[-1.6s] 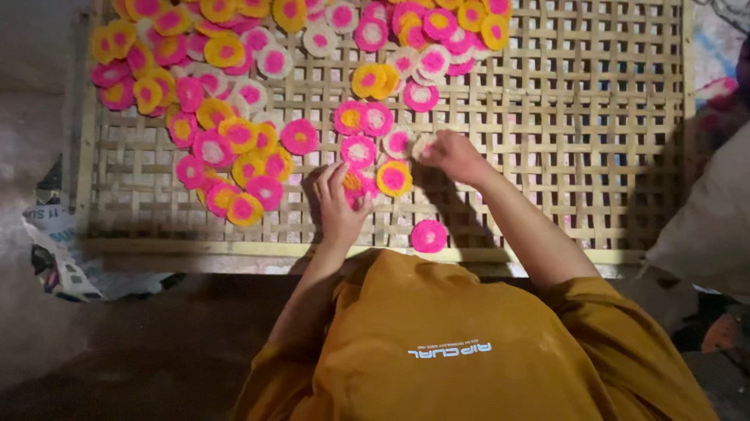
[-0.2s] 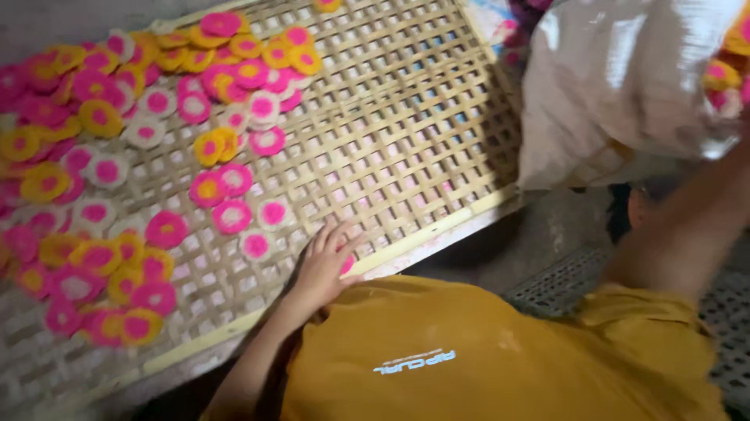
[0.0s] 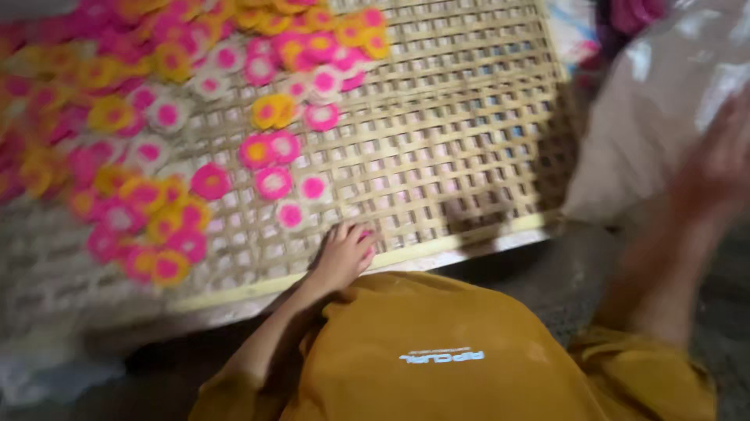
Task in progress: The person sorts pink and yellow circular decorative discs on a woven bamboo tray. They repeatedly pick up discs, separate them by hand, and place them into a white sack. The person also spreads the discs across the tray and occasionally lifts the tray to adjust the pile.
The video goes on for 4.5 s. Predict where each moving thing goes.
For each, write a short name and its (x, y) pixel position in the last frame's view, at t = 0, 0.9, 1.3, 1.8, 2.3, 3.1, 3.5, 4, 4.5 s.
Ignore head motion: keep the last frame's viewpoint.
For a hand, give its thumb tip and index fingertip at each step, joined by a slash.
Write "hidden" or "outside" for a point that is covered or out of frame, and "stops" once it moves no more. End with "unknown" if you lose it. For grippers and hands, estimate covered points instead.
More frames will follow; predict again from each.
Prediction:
pile of pink and yellow discs: (146, 117) (146, 117) (146, 117) (146, 117) (146, 117) (192, 141) (209, 147) (194, 160) (217, 174)
bunch of pink and white discs: hidden (278, 177) (290, 167) (693, 119) hidden hidden hidden hidden hidden
left hand: (373, 254)/(381, 234) (286, 207)/(264, 177) (253, 181)/(250, 158) (484, 209)/(463, 153) (362, 198)/(326, 176) outside outside (45, 130)/(60, 113) (92, 97)/(89, 80)
right hand: (657, 122)/(698, 97) (289, 174)/(291, 144) (317, 163)/(309, 149) (699, 157)/(726, 129) outside outside outside (58, 91)/(73, 81) (100, 120)/(99, 89)

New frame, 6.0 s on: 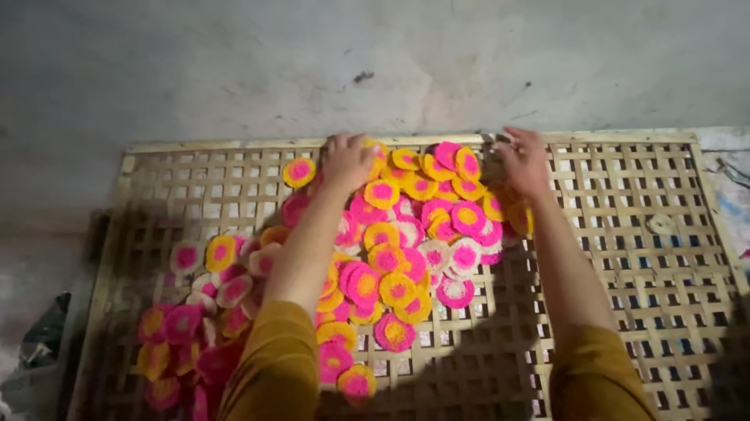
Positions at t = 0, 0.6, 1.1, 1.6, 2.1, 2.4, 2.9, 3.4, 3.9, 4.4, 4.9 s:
pile of pink and yellow discs: (363, 263) (344, 293) (329, 295) (324, 318) (327, 307) stops
bunch of yellow, pink and white discs: hidden hidden hidden (389, 296) (455, 320) (548, 353) outside hidden hidden hidden hidden
bunch of pink and yellow discs: hidden hidden hidden hidden hidden hidden hidden hidden (542, 270) (472, 254) (471, 253)
left hand: (377, 151)/(367, 135) (331, 180)/(337, 171) (385, 227)/(382, 199) (395, 297)/(399, 277) (428, 299)/(460, 286) (524, 328)/(550, 318) (674, 420)/(676, 387) (485, 315)/(479, 284) (468, 290)/(478, 275) (441, 267)/(426, 250) (441, 256)/(434, 240)
right hand: (497, 152)/(502, 134) (491, 193)/(497, 175) (442, 244)/(450, 214) (465, 331)/(465, 302) (548, 345)/(568, 307) (637, 381)/(614, 359) outside unknown

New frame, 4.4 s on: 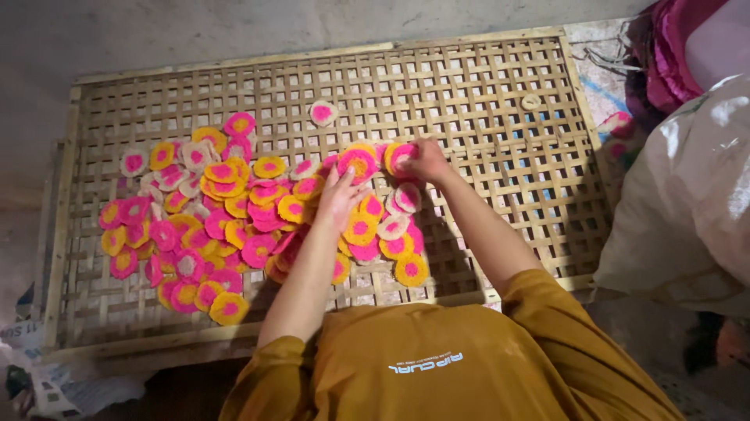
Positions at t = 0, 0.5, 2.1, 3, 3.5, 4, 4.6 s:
bunch of yellow, pink and white discs: hidden hidden hidden (446, 198) (651, 178) hidden hidden
bunch of pink and yellow discs: hidden hidden hidden hidden hidden (412, 270) (425, 246)
left hand: (351, 170)/(340, 163) (352, 163)/(347, 153) (380, 242)/(365, 188) (360, 200)/(355, 182) (427, 216)/(425, 179) (389, 262)/(382, 214) (374, 251)/(379, 226)
right hand: (401, 168)/(410, 148) (404, 167)/(404, 152) (599, 185)/(637, 153) (457, 193)/(445, 186) (704, 194)/(719, 175) (612, 215)/(669, 160) (425, 253)/(423, 221)

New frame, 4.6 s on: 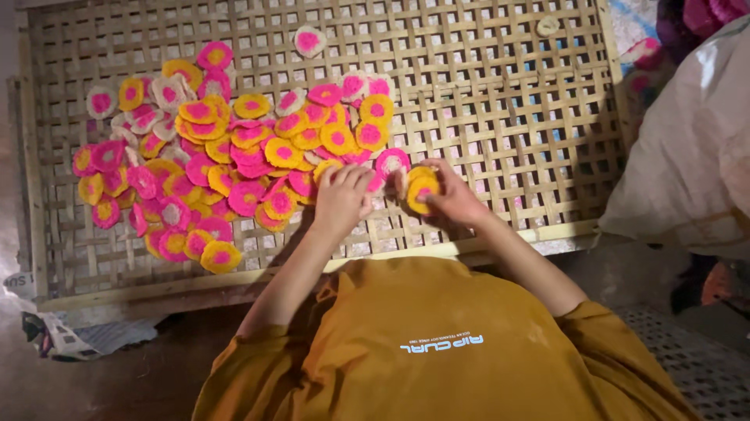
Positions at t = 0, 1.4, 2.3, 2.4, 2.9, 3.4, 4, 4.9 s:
bunch of yellow, pink and white discs: hidden hidden (349, 150) (365, 134) outside hidden hidden hidden
bunch of yellow, pink and white discs: hidden hidden hidden hidden hidden hidden (368, 81) (407, 97)
left hand: (368, 195)/(373, 169) (389, 207)/(389, 179) (330, 170)/(321, 150) (331, 155)/(319, 136) (419, 146)/(414, 112) (332, 153)/(305, 118) (337, 119)/(337, 122) (357, 102)/(349, 78)
right hand: (420, 197)/(419, 164) outside (370, 139)/(384, 103) (384, 130)/(388, 112) outside (658, 89)/(695, 25) (382, 95)/(371, 77) (417, 102)/(410, 86)

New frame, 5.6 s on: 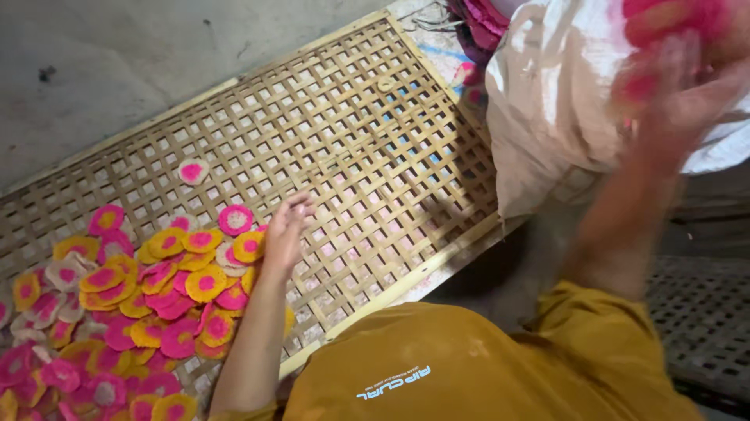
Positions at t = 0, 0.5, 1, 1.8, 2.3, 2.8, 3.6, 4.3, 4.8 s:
bunch of pink and yellow discs: hidden hidden (303, 245) (287, 184) (659, 52) hidden hidden hidden hidden
bunch of pink and white discs: hidden hidden hidden hidden hidden (309, 241) (333, 245) (344, 216) hidden
left hand: (301, 209)/(308, 198) (226, 254)/(205, 233) (261, 270)/(253, 246) (229, 216)/(230, 205) (305, 215)/(303, 202) (240, 281)/(213, 263) (266, 283)/(262, 266) (302, 229)/(297, 204) (264, 250)/(266, 236)
right hand: (663, 46)/(736, 5) (462, 136)/(462, 107) (297, 251)/(292, 232) (295, 178)/(281, 185) (707, 91)/(727, 52) (512, 150)/(511, 106) (336, 250)/(324, 225) (367, 205)/(349, 198) (696, 43)/(719, 9)

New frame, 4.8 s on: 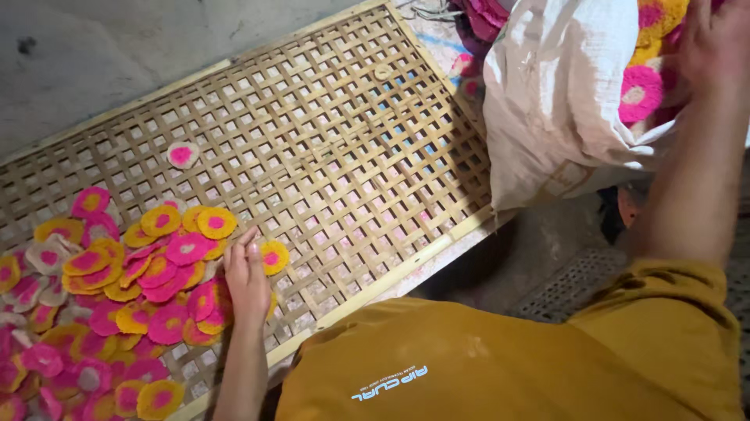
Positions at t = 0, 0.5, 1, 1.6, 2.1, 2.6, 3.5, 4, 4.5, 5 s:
white woven sack: (592, 94) (592, 94) (640, 94) (671, 77) (498, 168) stops
pile of pink and yellow discs: (111, 304) (111, 304) (111, 304) (111, 304) (111, 304) (146, 319) (165, 329) (219, 299) (197, 281) (197, 281)
bunch of pink and white discs: hidden hidden hidden hidden hidden hidden hidden hidden (255, 216) (300, 207)
left hand: (253, 245)/(254, 231) (507, 62)/(502, 45) outside outside (200, 247)/(173, 231) outside outside (117, 318)/(84, 301) (136, 275)/(112, 265) (291, 232)/(281, 216)
right hand: (694, 41)/(718, 7) outside outside outside (396, 220)/(385, 204) outside (62, 333)/(51, 309) (149, 297)/(127, 277) (251, 224)/(245, 211) (302, 201)/(293, 192)

